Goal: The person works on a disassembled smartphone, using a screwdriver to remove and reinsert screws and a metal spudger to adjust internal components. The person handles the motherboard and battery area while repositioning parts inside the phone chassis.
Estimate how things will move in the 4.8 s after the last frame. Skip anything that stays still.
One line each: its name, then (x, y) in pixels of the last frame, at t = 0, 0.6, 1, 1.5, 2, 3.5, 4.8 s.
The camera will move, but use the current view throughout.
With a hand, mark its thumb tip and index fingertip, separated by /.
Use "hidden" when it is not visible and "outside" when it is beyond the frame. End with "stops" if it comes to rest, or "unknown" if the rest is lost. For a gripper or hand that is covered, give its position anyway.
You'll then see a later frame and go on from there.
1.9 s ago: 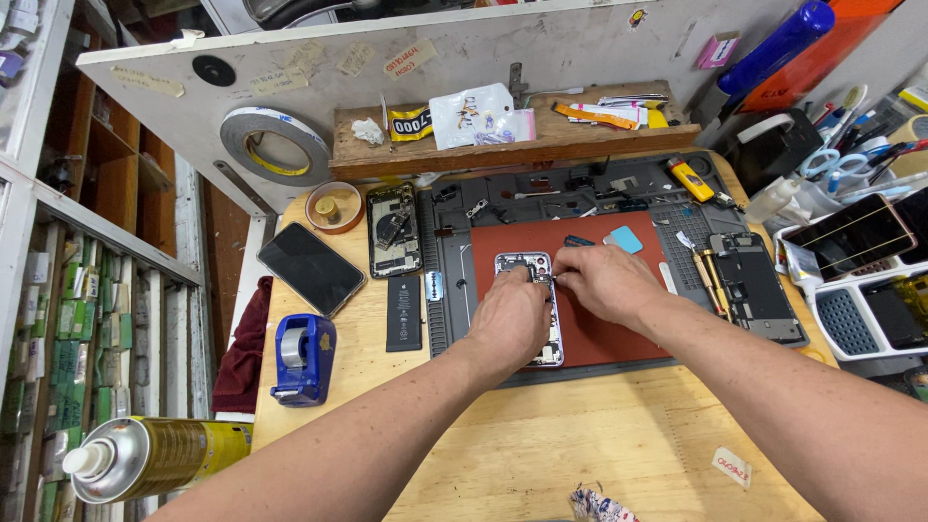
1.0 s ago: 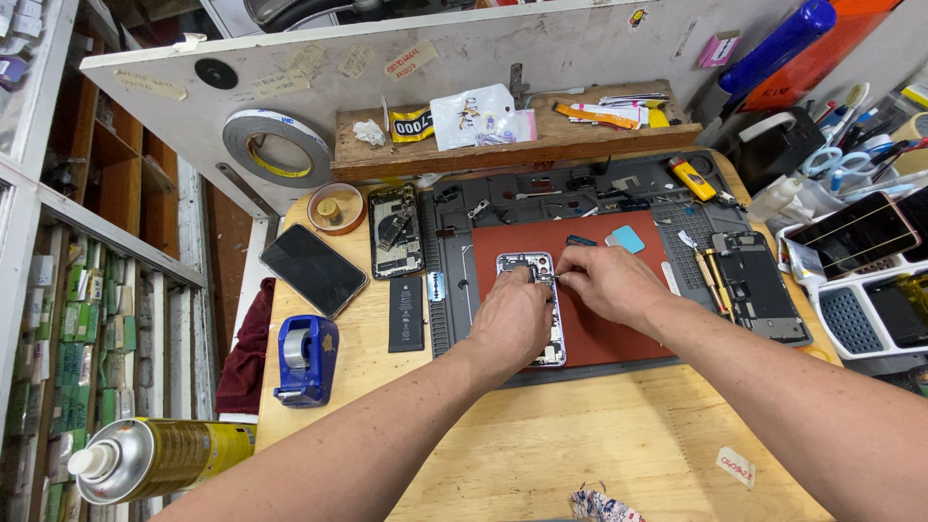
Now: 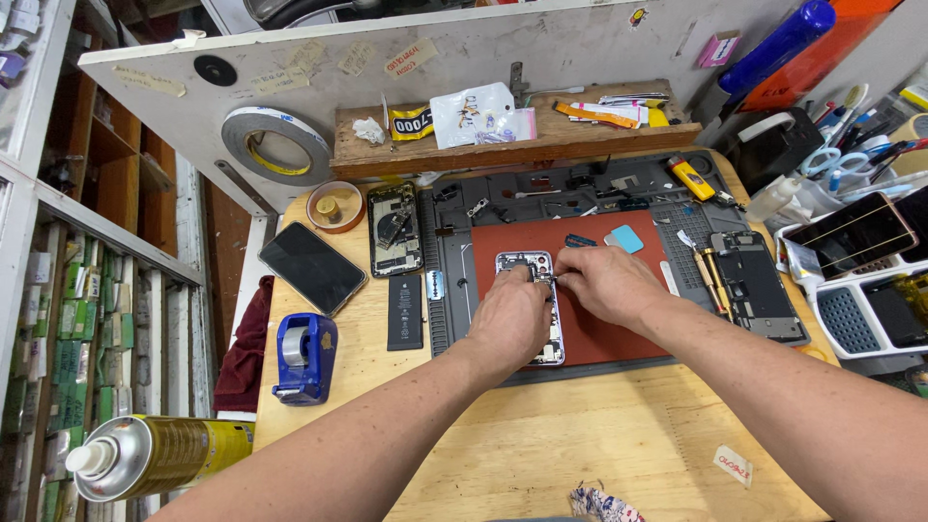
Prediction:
metal tweezers: (551, 278) (550, 277) (552, 277) (550, 279) (549, 279) (557, 279) (584, 281)
left hand: (547, 310)/(543, 304) (545, 308)/(542, 304) (545, 308)/(543, 304) (546, 309)/(545, 301) (531, 281)/(534, 279) (525, 263)/(519, 261) (520, 295)/(523, 294)

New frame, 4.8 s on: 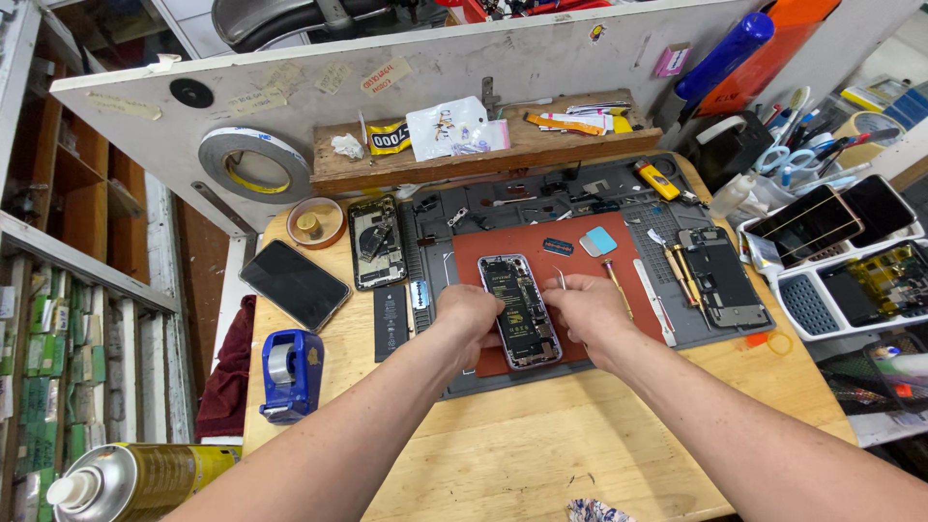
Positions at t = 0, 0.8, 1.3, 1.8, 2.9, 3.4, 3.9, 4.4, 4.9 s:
opened white smartphone chassis with battery: (519, 310) (522, 301) (510, 297) stops
metal tweezers: (563, 283) (570, 294) (554, 297) (554, 297) (555, 297) (547, 297) stops
right hand: (546, 292)/(544, 292) (550, 299)/(546, 299) (558, 311)/(554, 298) (557, 309)/(553, 298) (559, 303)/(557, 299) (553, 304)/(552, 300) (553, 305)/(550, 301) stops

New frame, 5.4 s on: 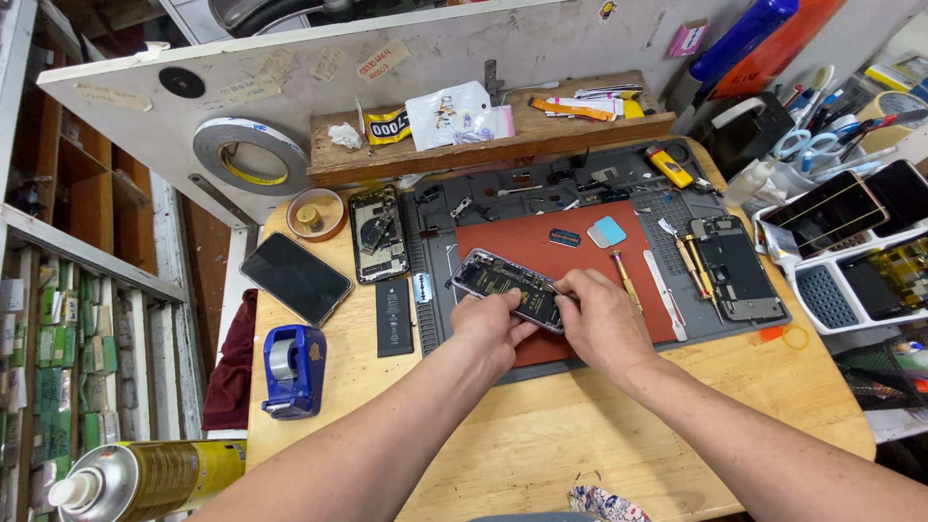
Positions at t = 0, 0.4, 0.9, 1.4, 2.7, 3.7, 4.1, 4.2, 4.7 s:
left hand: (514, 288)/(513, 284) (521, 316)/(525, 321) (525, 311)/(518, 285) (527, 314)/(529, 286) (530, 314)/(522, 295) (527, 314)/(530, 294) stops

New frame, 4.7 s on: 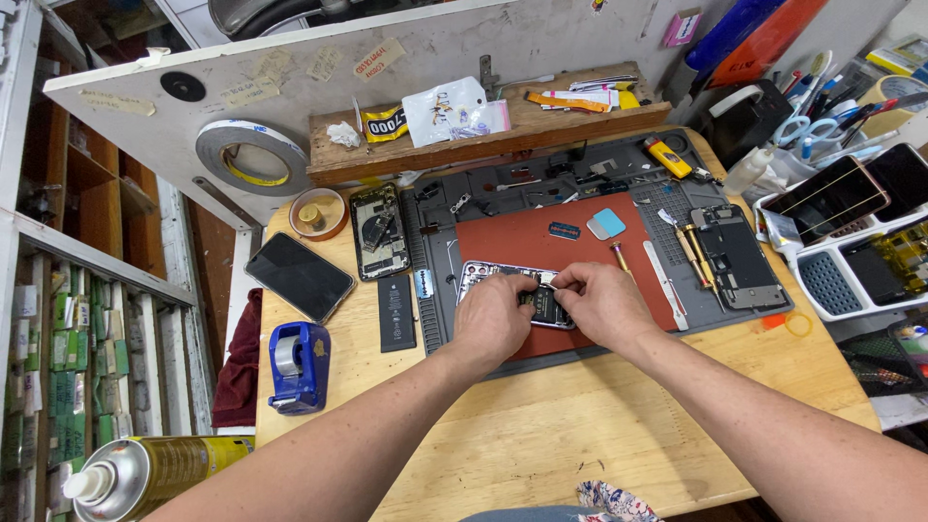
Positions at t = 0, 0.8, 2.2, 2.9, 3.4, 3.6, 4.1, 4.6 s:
left hand: (529, 310)/(534, 288) (533, 312)/(521, 287) (530, 315)/(531, 287) (532, 315)/(534, 286) (532, 314)/(531, 283) (532, 315)/(531, 284) (530, 315)/(531, 282) (532, 322)/(533, 333)
right hand: (558, 295)/(557, 288) (563, 301)/(563, 292) (561, 299)/(558, 292) (563, 296)/(560, 287) (564, 295)/(562, 288) (564, 296)/(561, 289) (563, 293)/(562, 288) (569, 276)/(566, 261)

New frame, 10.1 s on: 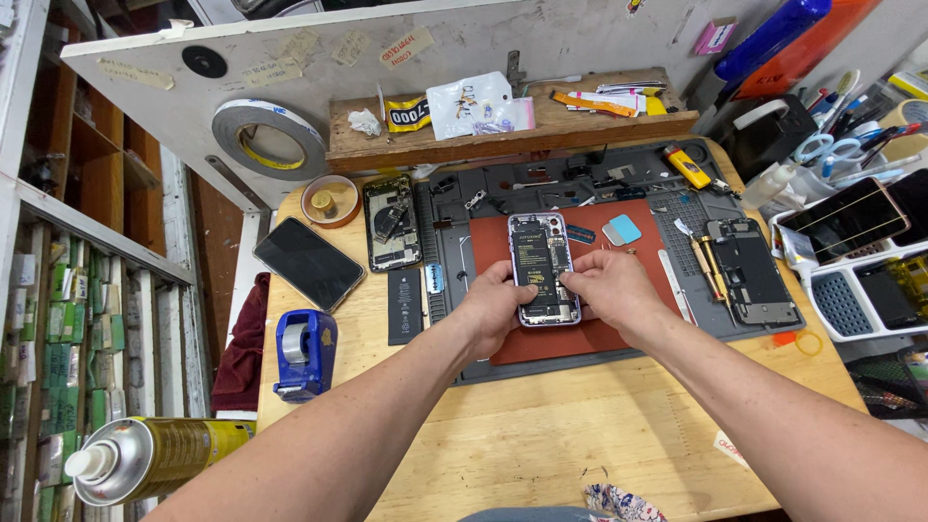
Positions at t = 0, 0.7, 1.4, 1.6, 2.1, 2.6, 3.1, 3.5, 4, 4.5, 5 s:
metal tweezers: (602, 248) (602, 248) (602, 248) (602, 248) (602, 248) (612, 262) (621, 276) (629, 287) (621, 262) (593, 184) (579, 179)
left hand: (533, 285)/(535, 271) (531, 284)/(534, 269) (532, 284)/(535, 270) (532, 285)/(534, 270) (529, 290)/(531, 281) (541, 293)/(544, 285) (552, 298)/(560, 305) (550, 323)/(529, 263) (546, 324)/(512, 279) stops
right hand: (564, 276)/(567, 275) (565, 271)/(566, 271) (564, 274)/(565, 274) (565, 273)/(566, 268) (568, 285)/(566, 277) (565, 261)/(566, 250) (597, 260)/(604, 249) (629, 289)/(654, 285) (629, 277)/(637, 272) (601, 197)/(602, 194) (592, 189)/(588, 185)

